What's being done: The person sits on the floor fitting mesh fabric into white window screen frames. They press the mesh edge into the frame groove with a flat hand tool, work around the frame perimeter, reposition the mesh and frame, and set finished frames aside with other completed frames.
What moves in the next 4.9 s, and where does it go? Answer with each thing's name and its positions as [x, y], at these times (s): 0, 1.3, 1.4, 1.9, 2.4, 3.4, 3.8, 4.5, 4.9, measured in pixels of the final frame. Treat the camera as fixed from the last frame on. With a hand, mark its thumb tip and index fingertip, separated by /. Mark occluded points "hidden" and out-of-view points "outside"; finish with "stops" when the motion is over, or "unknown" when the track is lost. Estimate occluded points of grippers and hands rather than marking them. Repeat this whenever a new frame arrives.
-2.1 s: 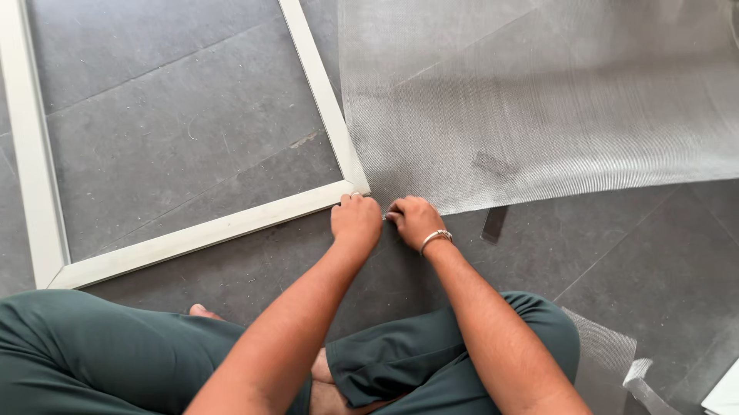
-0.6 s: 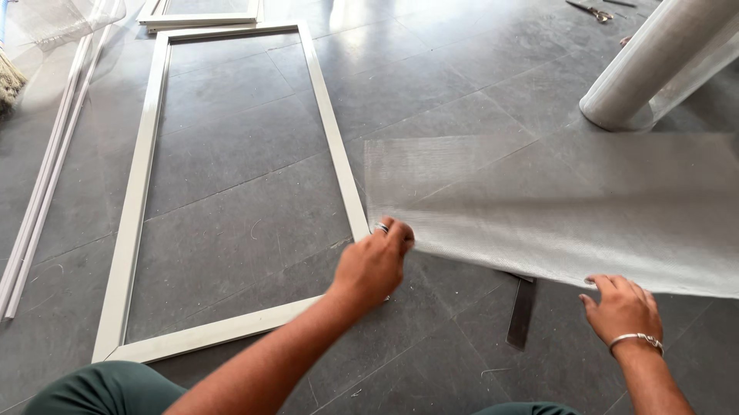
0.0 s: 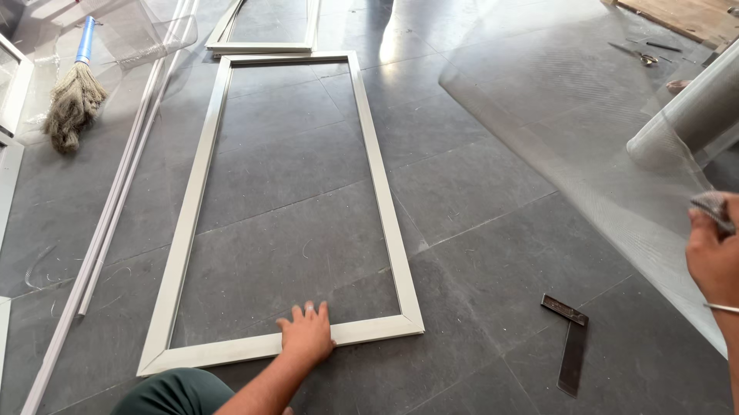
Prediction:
white rectangular screen frame: [286, 184] [298, 181] [311, 183] [374, 195] [377, 191] [380, 194] [380, 194] [380, 194] [374, 225]
cut sheet of gray mesh: [612, 127] [381, 167] [394, 175] [371, 195] [367, 194] [374, 192] [389, 194] [385, 195] [378, 223]
dark metal try square: [572, 337] [572, 337] [572, 337] [572, 337] [572, 337] [572, 337] [572, 337] [572, 337] [556, 339]
left hand: [333, 343]/[322, 302] [192, 322]/[179, 289] [205, 324]/[188, 290] [274, 324]/[257, 291] [276, 320]/[268, 306] [257, 276]/[257, 262] [263, 269]/[261, 254] [276, 287]/[269, 268] [264, 302]/[261, 279]
right hand: [696, 217]/[698, 215] [465, 319]/[464, 303] [459, 342]/[457, 325] [306, 364]/[315, 336] [492, 297]/[520, 284] [483, 308]/[484, 293] [498, 307]/[499, 292] [528, 301]/[514, 299] [538, 359]/[560, 350]

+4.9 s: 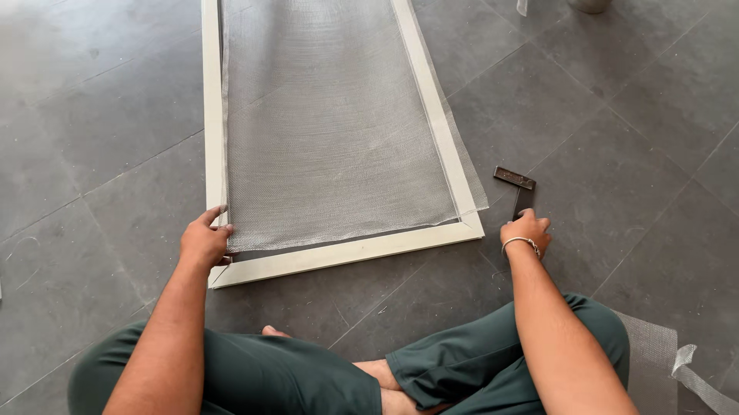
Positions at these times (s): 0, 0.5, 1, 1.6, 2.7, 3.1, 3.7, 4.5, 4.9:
white rectangular screen frame: [329, 121] [325, 135] [329, 145] [323, 142] [308, 153] [308, 153] [308, 153] [308, 153] [310, 147]
cut sheet of gray mesh: [333, 121] [330, 135] [333, 144] [341, 138] [341, 149] [342, 151] [347, 151] [345, 143] [332, 142]
dark metal try square: [522, 196] [517, 213] [480, 256] [374, 310] [276, 229] [268, 225] [264, 224] [250, 228] [392, 214]
left hand: [232, 227]/[221, 206] [231, 232]/[208, 213] [236, 219]/[208, 204] [223, 211]/[217, 206] [214, 221]/[209, 202] [213, 220]/[203, 198] [214, 221]/[205, 200] [219, 218]/[212, 202] [271, 232]/[263, 218]
right hand: [503, 219]/[522, 208] [484, 252]/[503, 216] [507, 256]/[489, 245] [399, 289]/[393, 286] [296, 227]/[299, 233] [290, 223]/[296, 227] [282, 224]/[291, 226] [260, 235]/[274, 232] [414, 217]/[420, 218]

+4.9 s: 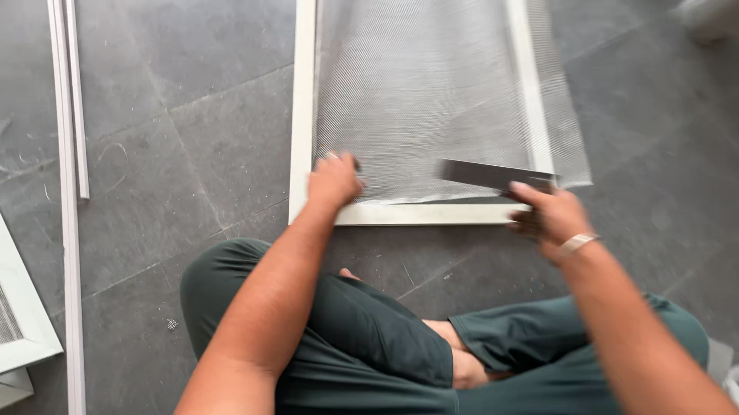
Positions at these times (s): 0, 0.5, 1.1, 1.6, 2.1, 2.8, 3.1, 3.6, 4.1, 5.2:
white rectangular screen frame: [421, 98] [423, 95] [384, 121] [380, 113] stops
cut sheet of gray mesh: [436, 98] [432, 91] [396, 119] [405, 106] [398, 107] [388, 108] [380, 121] [374, 131] [375, 134] [378, 129]
dark metal try square: [502, 179] outside [473, 141] [298, 166] [269, 184] [380, 145] [447, 168] [482, 177] [477, 177] [477, 186]
left hand: [358, 180]/[350, 165] [370, 213]/[383, 194] [325, 243]/[335, 215] [397, 255]/[394, 216] [399, 258]/[396, 221] [367, 238]/[375, 206] [393, 241]/[401, 202] [439, 245]/[438, 214] [451, 245]/[443, 215] [450, 245]/[445, 217]
right hand: [518, 186]/[519, 189] outside [504, 143]/[506, 134] [298, 149]/[307, 151] [261, 167]/[254, 148] [387, 127]/[390, 127] [452, 152]/[456, 151] [487, 166]/[485, 160] [479, 168]/[474, 165] [480, 178]/[476, 171]

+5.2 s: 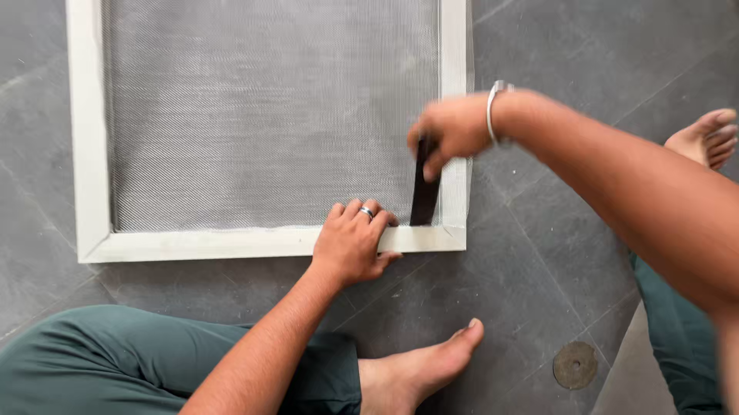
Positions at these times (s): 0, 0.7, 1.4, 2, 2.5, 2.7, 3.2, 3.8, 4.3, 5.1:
cut sheet of gray mesh: [286, 115] [290, 114] [288, 115] [287, 110] [290, 112] [297, 109] [301, 105] [297, 95] [301, 90] [293, 89]
dark metal try square: [425, 184] [402, 166] [401, 170] [429, 191] [405, 175] [385, 173] [336, 187] [374, 168] [265, 205] [325, 198]
left hand: [396, 256]/[388, 222] [396, 256]/[370, 221] [395, 254]/[370, 223] [395, 253]/[371, 219] [307, 211]/[285, 182] [275, 193]/[239, 161] [274, 190]/[244, 156] [272, 188]/[245, 156] [256, 193]/[235, 161] [256, 193]/[243, 162]
right hand: [427, 175]/[425, 162] [402, 156]/[411, 145] [401, 163]/[405, 151] [437, 194]/[431, 180] [415, 166]/[419, 159] [391, 165]/[395, 158] [339, 187]/[340, 167] [374, 162]/[382, 154] [261, 204]/[260, 176] [326, 196]/[323, 178]

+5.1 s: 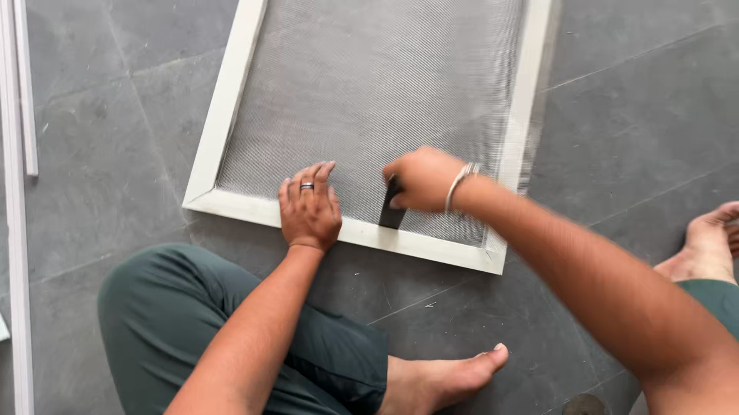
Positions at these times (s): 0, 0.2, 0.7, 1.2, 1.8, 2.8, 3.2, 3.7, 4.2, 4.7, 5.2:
cut sheet of gray mesh: [386, 113] [385, 114] [385, 115] [385, 120] [383, 120] [382, 120] [388, 122] [387, 126] [386, 126] [386, 127] [395, 124]
dark metal try square: [393, 204] [435, 196] [463, 178] [467, 177] [467, 169] [462, 159] [432, 176] [399, 183] [405, 182] [434, 170] [364, 173]
left hand: [330, 190]/[328, 161] [331, 190]/[329, 165] [396, 256]/[389, 219] [397, 257]/[388, 220] [434, 267]/[420, 227] [431, 267]/[423, 229] [333, 248]/[340, 209] [344, 243]/[345, 216] [342, 251]/[349, 216] [351, 250]/[357, 222] [267, 154]/[257, 117]
right hand: [394, 203]/[394, 187] [436, 194]/[443, 186] [481, 174]/[489, 173] [477, 173]/[490, 172] [478, 165]/[490, 165] [474, 158]/[486, 158] [446, 171]/[453, 171] [409, 174]/[416, 173] [416, 169]/[422, 167] [445, 161]/[454, 161] [376, 162]/[383, 160]

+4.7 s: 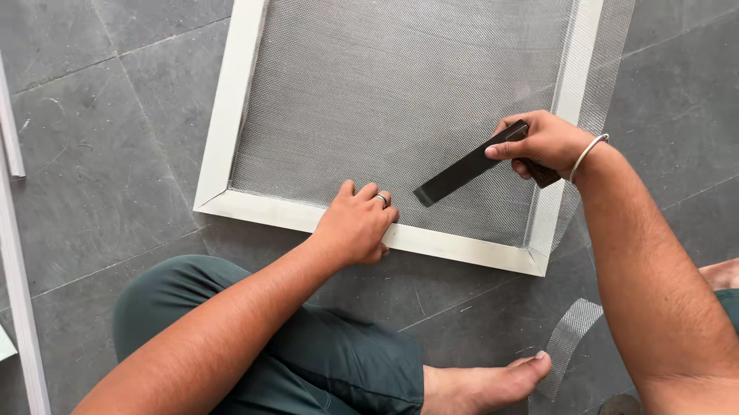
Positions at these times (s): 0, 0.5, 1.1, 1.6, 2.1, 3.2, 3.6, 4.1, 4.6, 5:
cut sheet of gray mesh: [418, 113] [430, 110] [438, 99] [444, 96] [449, 95] [456, 92] [464, 84] [470, 77] [468, 67] [465, 89]
dark metal try square: [473, 164] [394, 167] [364, 169] [305, 192] [419, 168] [375, 181] [369, 155] [341, 149] [304, 156] [377, 254]
left hand: [377, 250]/[384, 220] [283, 145]/[270, 103] [272, 137]/[259, 91] [268, 138]/[257, 94] [294, 130]/[282, 86] [293, 130]/[286, 87] [290, 129]/[286, 87] [290, 128]/[287, 86] [282, 123]/[282, 86] [289, 128]/[297, 90]
right hand: [487, 153]/[496, 152] [408, 155]/[415, 152] [366, 163]/[375, 158] [306, 189]/[310, 171] [433, 155]/[440, 155] [385, 172]/[387, 159] [380, 141]/[387, 139] [349, 140]/[361, 137] [299, 157]/[301, 128] [396, 255]/[401, 255]

